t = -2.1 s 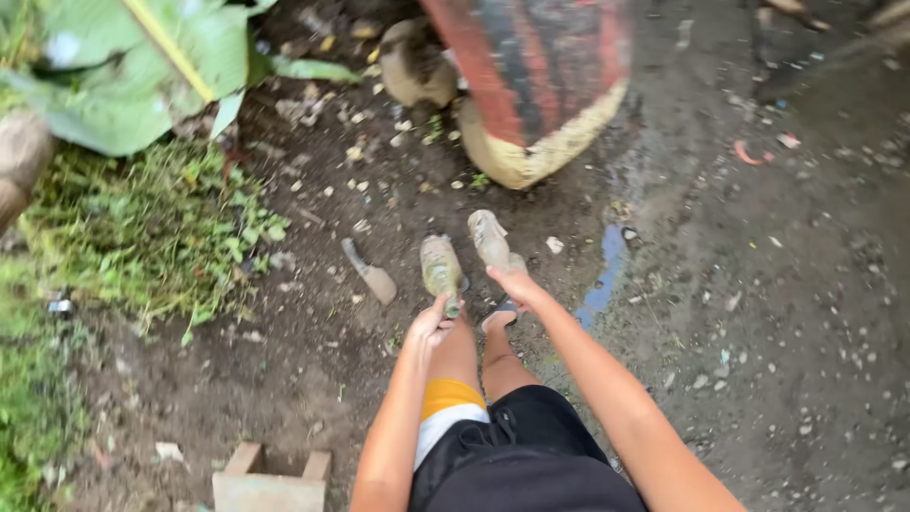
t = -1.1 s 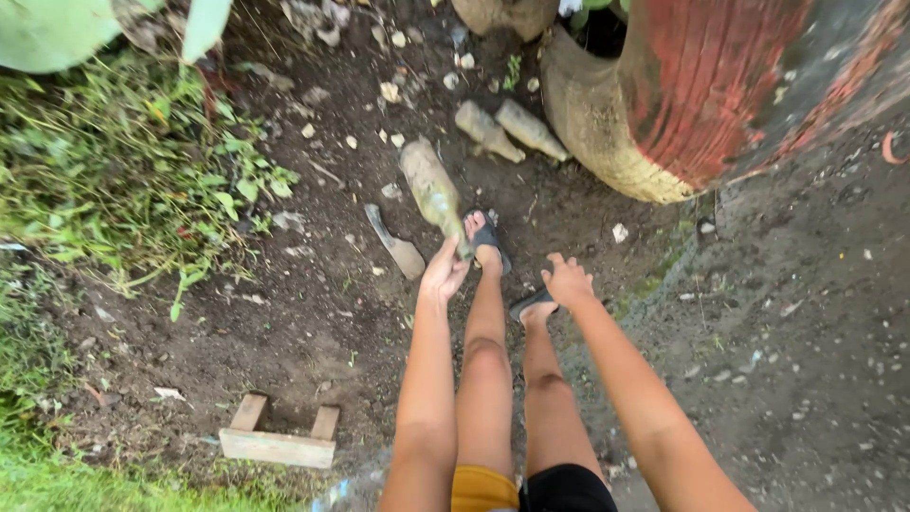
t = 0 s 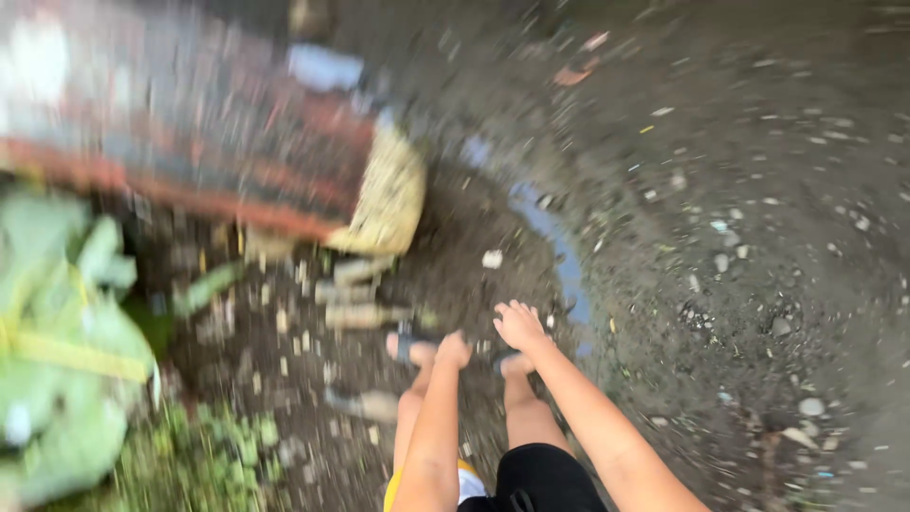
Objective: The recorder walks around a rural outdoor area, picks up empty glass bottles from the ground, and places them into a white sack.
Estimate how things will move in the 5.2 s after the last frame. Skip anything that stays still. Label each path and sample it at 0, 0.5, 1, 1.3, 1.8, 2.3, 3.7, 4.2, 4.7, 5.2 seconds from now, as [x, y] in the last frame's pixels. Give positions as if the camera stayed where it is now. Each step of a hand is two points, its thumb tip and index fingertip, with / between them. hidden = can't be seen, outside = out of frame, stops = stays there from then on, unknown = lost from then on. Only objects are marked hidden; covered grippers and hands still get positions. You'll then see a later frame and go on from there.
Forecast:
left hand: [472, 345]/[462, 330] [621, 275]/[614, 267] [779, 316]/[779, 307] [884, 324]/[881, 316] outside outside outside outside outside outside
right hand: [495, 322]/[498, 308] [712, 288]/[726, 263] [832, 361]/[859, 345] outside outside outside outside outside outside outside

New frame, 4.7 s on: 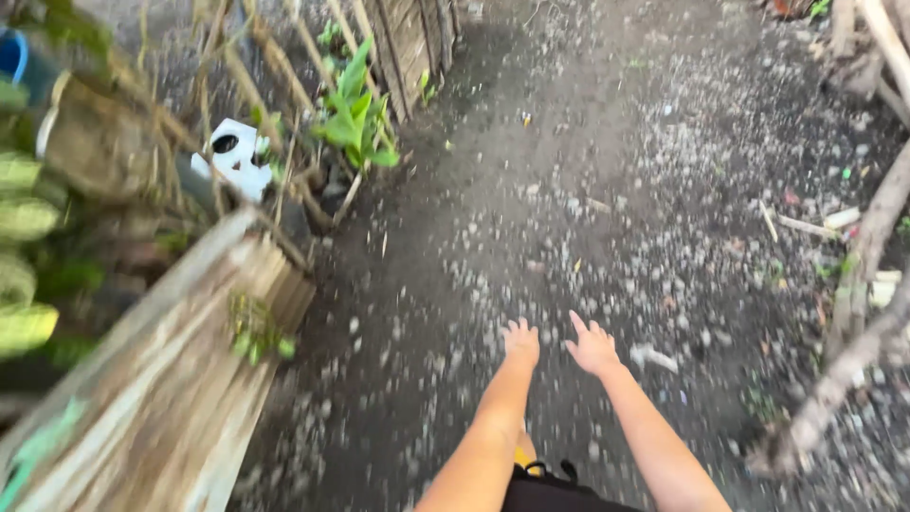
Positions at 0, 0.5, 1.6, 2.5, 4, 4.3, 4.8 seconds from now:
left hand: [532, 340]/[532, 326] [574, 190]/[572, 178] [580, 10]/[577, 10] outside outside outside outside
right hand: [567, 356]/[574, 320] [593, 199]/[601, 175] outside outside outside outside outside

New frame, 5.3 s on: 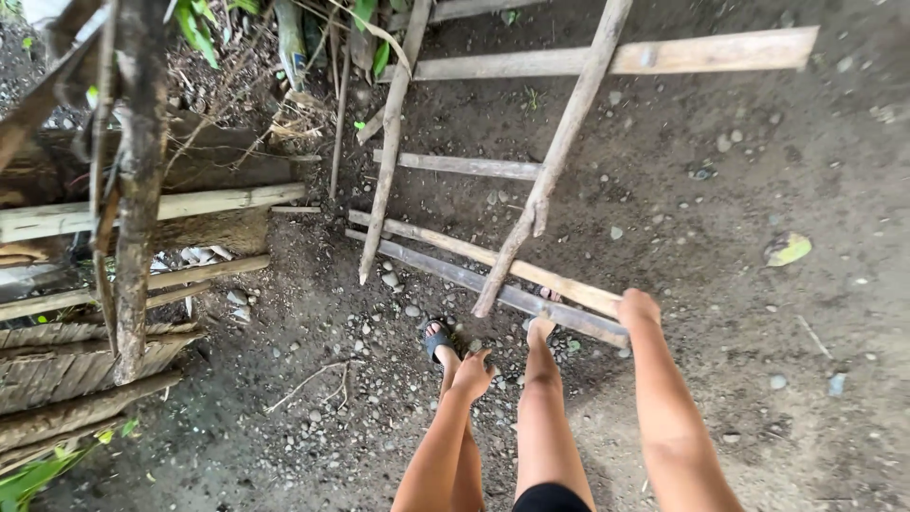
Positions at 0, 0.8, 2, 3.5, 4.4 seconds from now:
bamboo slat fence panel: [512, 142] [426, 31] outside [256, 9] [274, 1]
left hand: [492, 367]/[488, 345] [326, 353]/[315, 325] [28, 202]/[9, 200] outside/[3, 195] [235, 179]/[237, 170]
right hand: [615, 301]/[625, 305] [349, 295]/[374, 312] [296, 16]/[333, 38] outside/[270, 5] [247, 137]/[245, 110]

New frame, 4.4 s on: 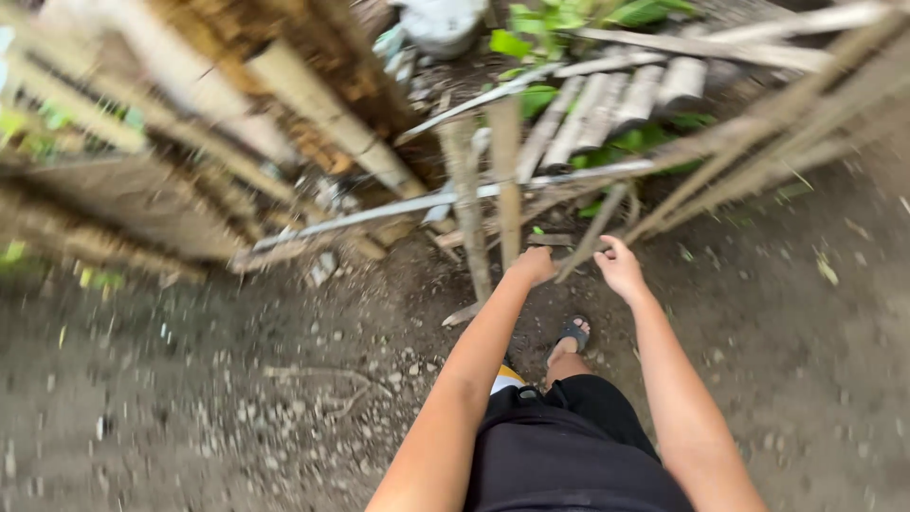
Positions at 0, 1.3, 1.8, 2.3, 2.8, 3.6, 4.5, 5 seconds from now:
bamboo slat fence panel: [654, 192] [754, 143] stops
left hand: [559, 264]/[548, 252] [859, 240]/[857, 227] outside outside outside outside outside outside
right hand: [597, 254]/[604, 236] outside outside outside outside outside outside outside

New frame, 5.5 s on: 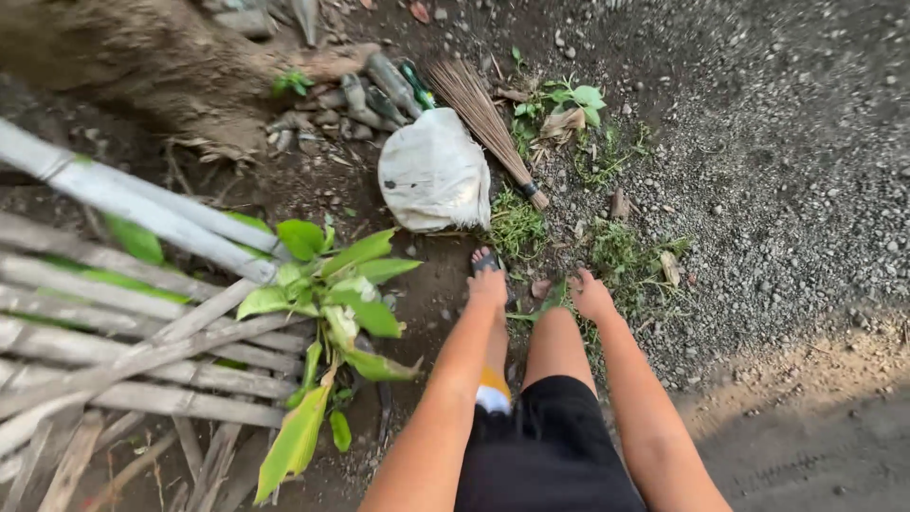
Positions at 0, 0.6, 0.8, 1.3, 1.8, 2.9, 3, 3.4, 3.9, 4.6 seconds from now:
stick broom: [488, 128] [498, 122] [515, 152] [512, 129] [529, 105] outside outside outside outside hidden
left hand: [502, 281]/[501, 277] [519, 220]/[517, 215] [525, 222]/[522, 218] [534, 227]/[532, 225] [546, 176]/[546, 185] outside/[41, 184] outside outside outside [119, 158]/[151, 164]
right hand: [571, 291]/[580, 266] [544, 198]/[548, 185] [541, 199]/[549, 187] [533, 191]/[544, 174] [569, 184]/[578, 172] [154, 217]/[135, 187] [148, 217]/[125, 187] [81, 172]/[37, 138] [152, 109]/[124, 74] [299, 126]/[291, 99]

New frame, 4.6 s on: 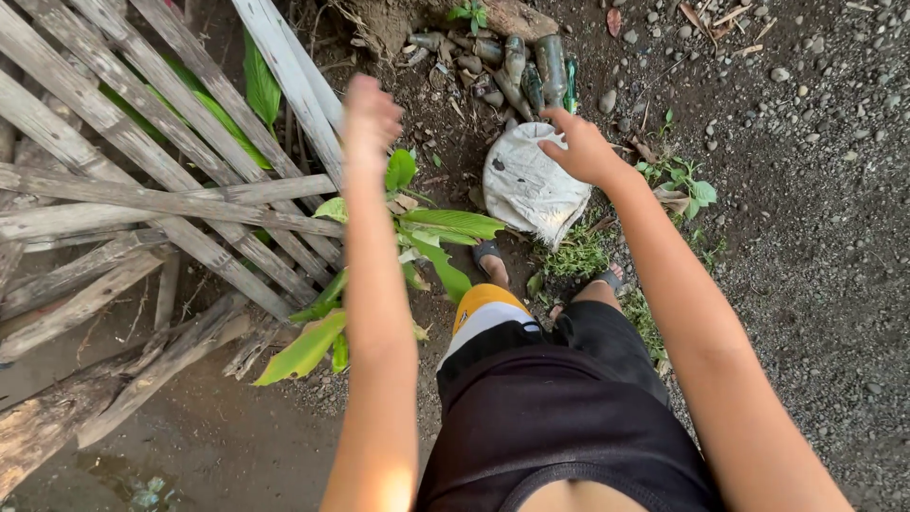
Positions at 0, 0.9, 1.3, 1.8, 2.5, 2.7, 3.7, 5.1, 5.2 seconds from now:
left hand: [371, 76]/[384, 91] [681, 199]/[665, 184] [697, 159]/[681, 141] [687, 71]/[661, 72] [695, 19]/[666, 9] outside [684, 54]/[654, 57] [518, 52]/[501, 50] [520, 52]/[503, 50]
right hand: [540, 145]/[543, 115] [752, 189]/[749, 151] [756, 150]/[749, 111] [764, 27]/outside outside outside outside outside outside

